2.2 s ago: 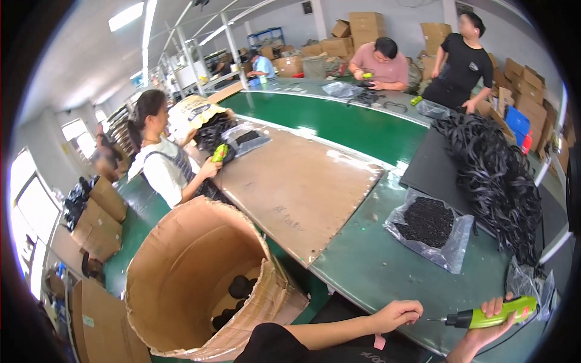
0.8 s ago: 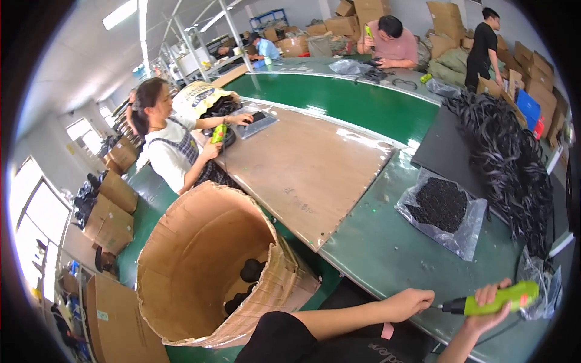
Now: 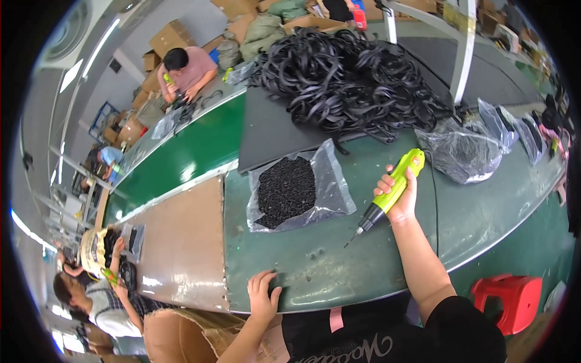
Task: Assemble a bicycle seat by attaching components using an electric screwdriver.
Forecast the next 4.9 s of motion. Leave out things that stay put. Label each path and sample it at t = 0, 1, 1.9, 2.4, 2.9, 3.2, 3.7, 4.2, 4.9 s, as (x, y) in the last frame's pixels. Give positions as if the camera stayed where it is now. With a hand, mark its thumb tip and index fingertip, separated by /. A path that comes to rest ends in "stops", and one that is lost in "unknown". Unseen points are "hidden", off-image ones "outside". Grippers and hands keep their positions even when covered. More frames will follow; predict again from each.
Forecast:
left hand: (282, 288)/(276, 276) (284, 283)/(280, 272) (288, 283)/(284, 271) (294, 282)/(289, 271) (283, 349)/(275, 344) outside outside outside outside
right hand: (409, 167)/(392, 169) (390, 167)/(394, 171) (392, 177)/(402, 189) (305, 256)/(308, 259) (282, 322)/(288, 322) (277, 347)/(281, 345) outside outside unknown

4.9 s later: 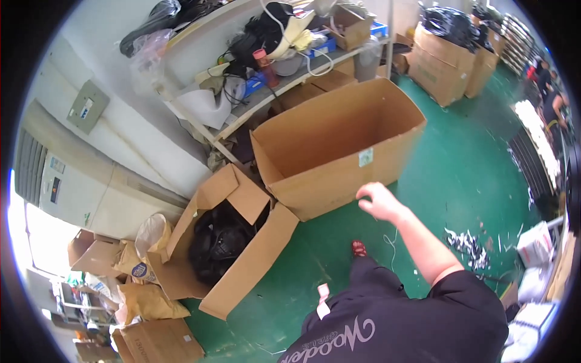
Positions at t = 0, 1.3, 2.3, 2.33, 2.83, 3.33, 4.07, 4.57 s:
left hand: (295, 336)/(292, 332) (345, 281)/(341, 286) outside outside outside outside outside outside
right hand: (364, 202)/(362, 195) (201, 104)/(191, 99) outside outside outside unknown

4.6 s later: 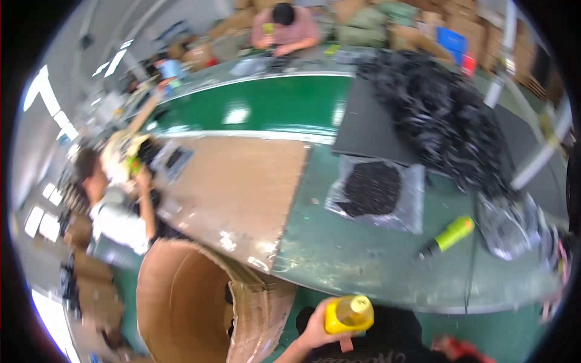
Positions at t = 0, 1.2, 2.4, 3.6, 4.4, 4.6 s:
yellow drink bottle: (349, 315) (383, 264) (381, 320) (377, 317) (373, 358) outside
pale yellow bottle cap: (360, 304) (389, 254) (407, 307) (425, 289) hidden hidden
left hand: (350, 334)/(340, 301) (387, 285)/(370, 249) (378, 330)/(373, 296) (370, 331)/(381, 290) (368, 344)/(350, 362) (363, 346)/outside
right hand: (436, 321)/(438, 323) (408, 317)/(410, 320) (395, 314)/(414, 305) (423, 303)/(420, 298) (397, 256)/(394, 249) (396, 259)/(395, 252)

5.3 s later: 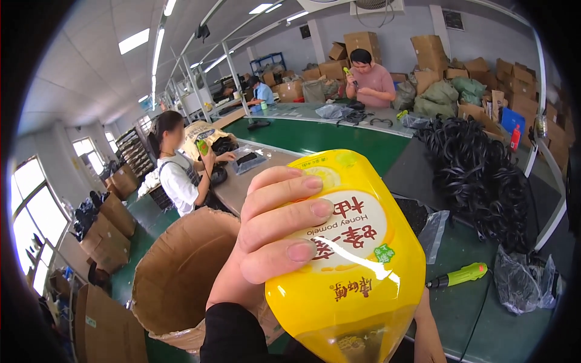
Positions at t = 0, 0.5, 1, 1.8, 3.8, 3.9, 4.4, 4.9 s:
yellow drink bottle: (345, 259) (352, 247) (360, 244) (376, 238) (363, 236) (369, 237) (377, 322) (360, 341)
pale yellow bottle cap: hidden hidden hidden hidden hidden hidden (428, 302) (393, 335)
right hand: (401, 293)/(403, 283) (399, 292)/(403, 282) (399, 293)/(402, 283) (398, 293)/(401, 284) (396, 294)/(399, 285) (398, 295)/(401, 287) (426, 312)/(425, 297) (397, 346)/(387, 339)

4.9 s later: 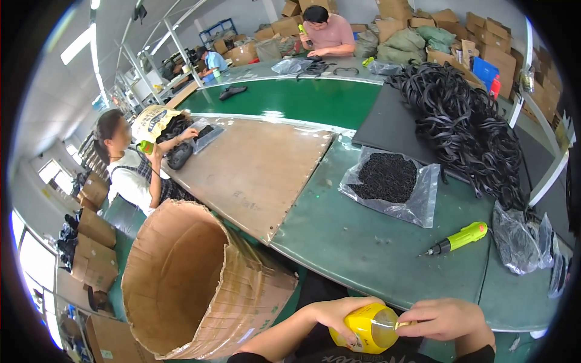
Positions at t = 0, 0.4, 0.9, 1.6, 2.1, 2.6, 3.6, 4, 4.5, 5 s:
yellow drink bottle: (367, 328) (379, 313) (369, 325) (383, 301) (388, 296) (398, 299) (458, 299) (520, 274) (520, 270) (524, 265)
pale yellow bottle cap: (404, 324) (419, 301) (427, 311) (438, 288) (440, 291) (453, 297) (497, 292) (548, 260) (545, 259) (545, 256)
left hand: (355, 343)/(386, 307) (369, 333)/(381, 295) (358, 334)/(390, 303) (383, 319)/(396, 279) (387, 317)/(396, 275) (396, 321)/(409, 278) (450, 322)/(464, 278) (409, 313)/(421, 301) (286, 347)/(281, 344) (279, 338)/(274, 333)
right hand: (410, 334)/(399, 330) (406, 306)/(419, 297) (418, 328)/(412, 322) (425, 294)/(437, 290) (427, 295)/(440, 283) (440, 303)/(452, 289) (483, 289)/(494, 281) (543, 253)/(545, 258) (542, 258)/(549, 254) (407, 278)/(405, 274)

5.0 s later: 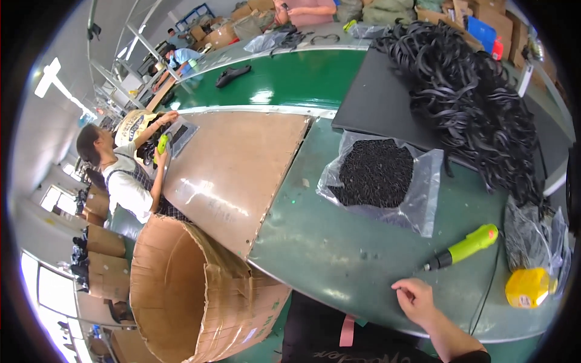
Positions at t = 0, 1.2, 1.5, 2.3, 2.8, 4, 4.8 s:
green electric screwdriver: (463, 248) (463, 248) (463, 248) (463, 248) (463, 248) (521, 335) (512, 306)
black bicycle saddle: (232, 75) (232, 75) (232, 75) (259, 75) hidden (381, 282) (381, 282)
left hand: (283, 336)/(278, 330) (254, 264)/(263, 262) (245, 124)/(255, 127) (247, 90)/(241, 83) unknown
right hand: (400, 293)/(397, 289) (397, 287)/(393, 286) (316, 241)/(309, 232) (302, 246)/(295, 223) (289, 240)/(283, 214) (519, 343)/(542, 299) (522, 313)/(531, 283)

